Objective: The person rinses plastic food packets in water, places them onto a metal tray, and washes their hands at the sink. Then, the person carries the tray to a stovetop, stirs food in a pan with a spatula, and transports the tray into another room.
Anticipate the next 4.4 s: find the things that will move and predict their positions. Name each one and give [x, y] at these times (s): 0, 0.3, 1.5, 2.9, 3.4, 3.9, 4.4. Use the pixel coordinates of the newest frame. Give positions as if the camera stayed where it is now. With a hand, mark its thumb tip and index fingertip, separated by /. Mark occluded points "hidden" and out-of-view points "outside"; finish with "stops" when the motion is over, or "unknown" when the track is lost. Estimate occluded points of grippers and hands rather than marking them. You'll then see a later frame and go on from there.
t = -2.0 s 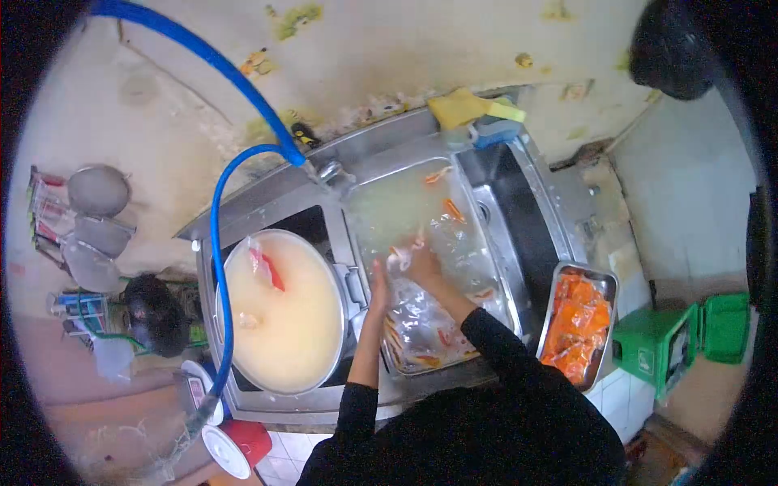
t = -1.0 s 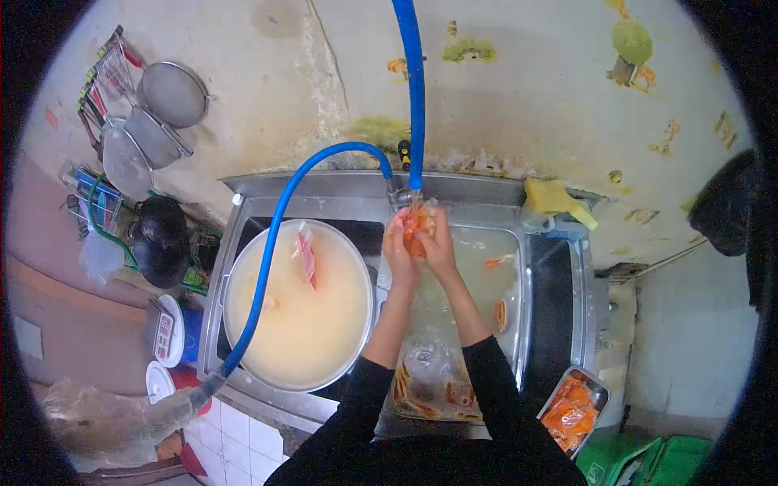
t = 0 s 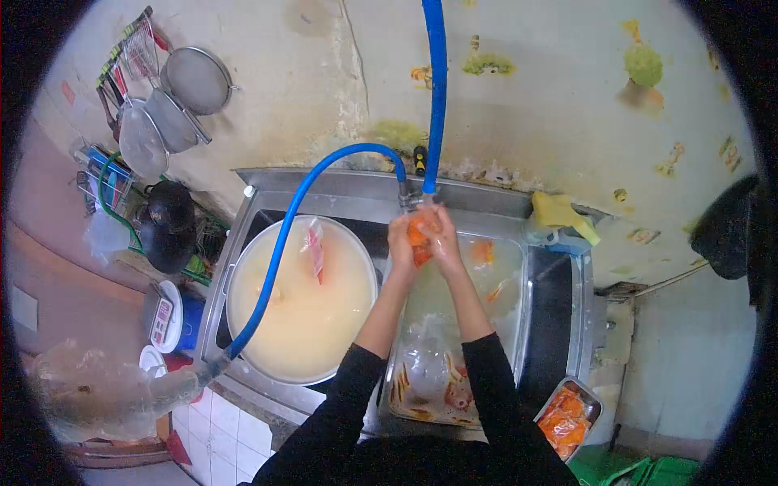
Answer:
bunch of orange food packets: [419, 239] [440, 225] hidden [428, 244] [479, 294] [578, 417] hidden
left hand: [402, 219]/[410, 218] [407, 229]/[407, 219] [415, 211]/[419, 205] [382, 215]/[411, 223] [403, 273]/[409, 275] [449, 309]/[449, 301] [441, 335]/[422, 315]
right hand: [422, 220]/[424, 210] [447, 214]/[447, 208] [419, 208]/[426, 206] [417, 223]/[424, 221] [475, 277]/[475, 270] [572, 420]/[584, 412] [474, 295]/[489, 280]

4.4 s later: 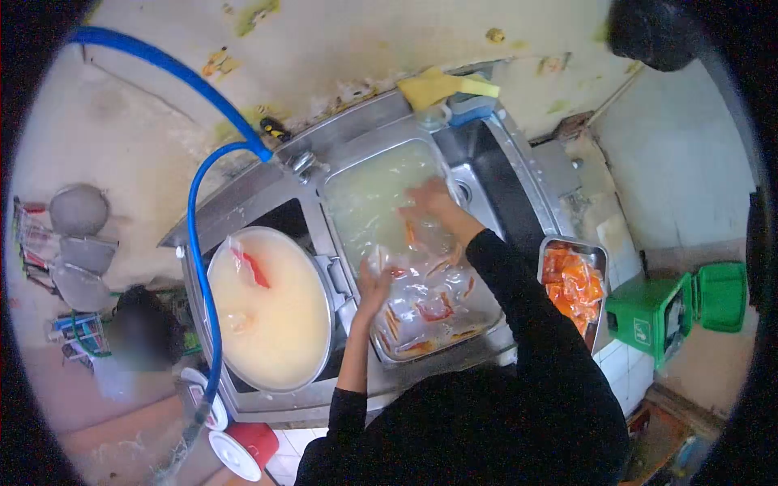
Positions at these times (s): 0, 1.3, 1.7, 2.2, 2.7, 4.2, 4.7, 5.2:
bunch of orange food packets: hidden [310, 187] [296, 181] [311, 193] [312, 193] [291, 188] [493, 289] [574, 342]
bunch of orange food packets: [382, 264] [295, 189] [278, 189] [284, 192] [282, 191] [288, 201] [301, 178] [298, 184]
left hand: [390, 267]/[366, 259] [289, 190]/[298, 174] [276, 189]/[277, 182] [293, 186]/[283, 179] [282, 183]/[273, 187] [287, 194]/[289, 185] [303, 180]/[292, 167] [293, 178]/[287, 167]
right hand: [400, 211]/[409, 189] [309, 195]/[299, 180] [295, 194]/[297, 175] [305, 177]/[308, 169] [299, 186]/[313, 181] [288, 180]/[287, 174] [521, 286]/[522, 280] [383, 217]/[393, 172]

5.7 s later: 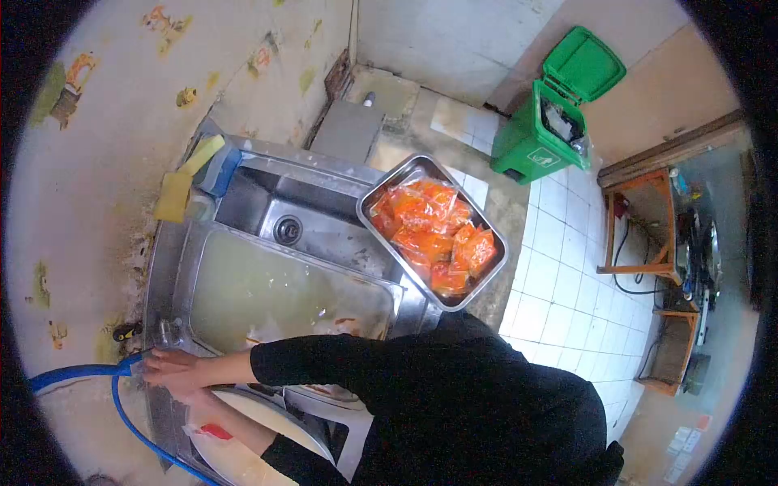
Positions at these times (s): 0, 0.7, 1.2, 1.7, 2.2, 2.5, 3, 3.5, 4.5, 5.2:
bunch of orange food packets: [167, 368] [171, 378] [267, 308] [386, 223] hidden hidden hidden hidden hidden hidden
bunch of orange food packets: hidden hidden hidden hidden [248, 348] [236, 352] [184, 375] [167, 371] [165, 369] [151, 383]
left hand: [167, 377]/[163, 365] [211, 360]/[210, 351] [281, 336]/[254, 322] [273, 337]/[239, 321] [266, 345]/[245, 344] [245, 346]/[231, 344] [190, 365]/[188, 356] [167, 365]/[171, 348] [157, 371]/[154, 360] [156, 376]/[156, 365]
right hand: [161, 395]/[157, 382] [164, 388]/[162, 380] [257, 307]/[254, 299] [377, 229]/[374, 219] [226, 324]/[209, 320] [198, 344]/[196, 345] [193, 363]/[179, 361] [164, 366]/[162, 360] [159, 373]/[153, 367] [151, 380]/[157, 372]

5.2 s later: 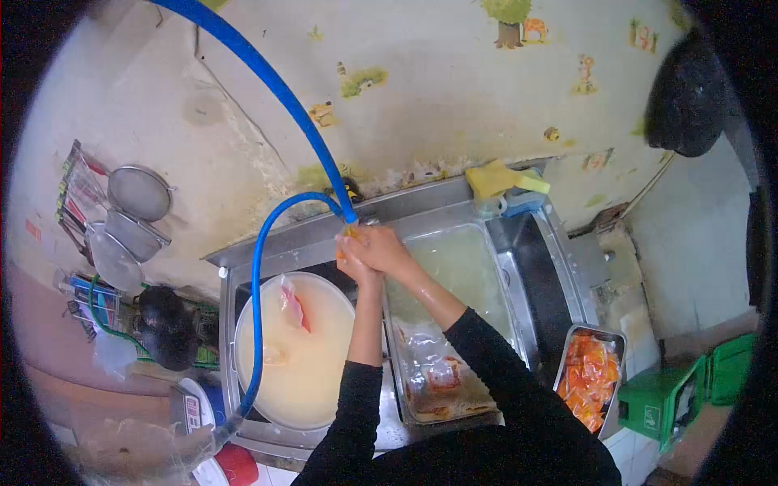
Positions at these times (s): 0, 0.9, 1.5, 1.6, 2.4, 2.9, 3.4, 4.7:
bunch of orange food packets: [348, 241] [479, 313] [593, 369] [593, 369] hidden hidden hidden hidden
bunch of orange food packets: hidden [432, 383] [432, 383] [432, 383] [449, 396] [444, 367] [402, 294] [362, 251]
left hand: [343, 238]/[354, 235] [403, 311]/[406, 310] [438, 358]/[437, 341] [443, 362]/[436, 346] [445, 415]/[448, 383] [437, 366]/[433, 352] [392, 293]/[397, 284] [347, 239]/[363, 234]
right hand: [350, 239]/[357, 242] [466, 299]/[468, 296] [590, 358]/[593, 347] [543, 359]/[541, 350] [457, 416]/[460, 395] [458, 361]/[456, 355] [403, 282]/[400, 280] [358, 238]/[362, 233]

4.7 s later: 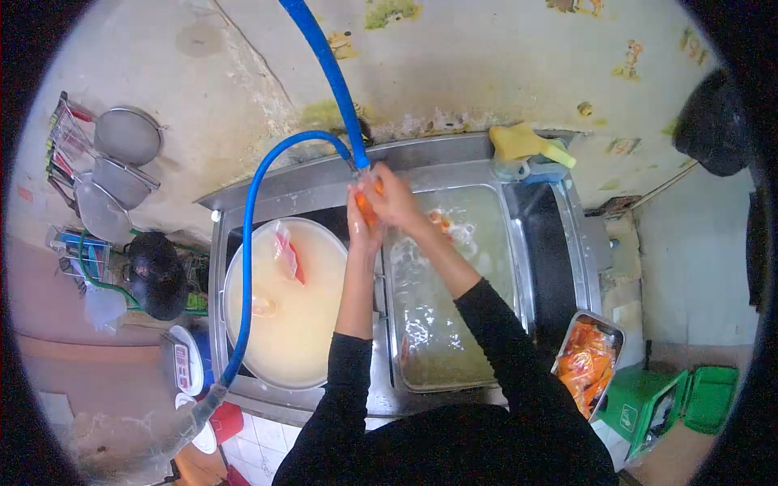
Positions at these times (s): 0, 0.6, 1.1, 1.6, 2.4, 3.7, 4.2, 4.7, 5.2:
bunch of orange food packets: [368, 200] [366, 204] [359, 205] [370, 197] [363, 202] [375, 192] [378, 202] [370, 197] [409, 216]
left hand: [353, 187]/[372, 182] [361, 196]/[378, 185] [354, 195]/[365, 193] [366, 193]/[364, 180] [347, 206]/[351, 191] [369, 178]/[376, 172] [381, 188]/[374, 177] [363, 191]/[379, 178] [353, 220]/[357, 222]
right hand: [367, 187]/[371, 181] [373, 190]/[374, 179] [378, 187]/[381, 180] [374, 182]/[379, 168] [356, 178]/[362, 171] [380, 195]/[386, 189] [379, 177]/[385, 178] [373, 197]/[380, 180] [406, 215]/[410, 209]

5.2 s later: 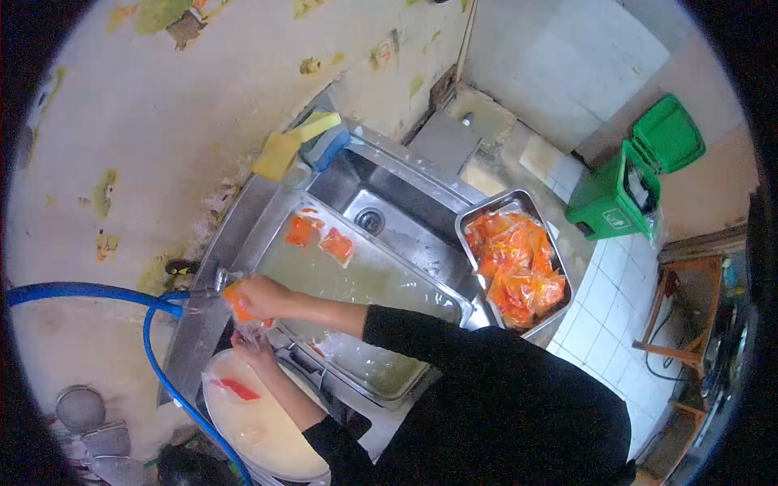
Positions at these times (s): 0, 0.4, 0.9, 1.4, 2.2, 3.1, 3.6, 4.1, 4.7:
bunch of orange food packets: [244, 303] [465, 229] [477, 235] hidden hidden hidden hidden hidden hidden
bunch of orange food packets: [320, 237] [320, 237] [320, 237] [314, 218] [244, 299] [240, 303] [229, 312] [239, 294] [254, 289]
left hand: [232, 330]/[237, 328] [296, 329]/[291, 323] [346, 351]/[328, 329] [327, 338]/[323, 326] [223, 312]/[228, 293] [227, 312]/[220, 301] [220, 325]/[216, 312] [218, 312]/[211, 304] [223, 308]/[223, 294]
right hand: [241, 304]/[240, 297] [467, 229]/[464, 206] [354, 274]/[327, 248] [305, 238]/[299, 231] [236, 297]/[223, 290] [231, 298]/[216, 277] [217, 326]/[209, 304] [221, 299]/[224, 293] [228, 298]/[230, 289]

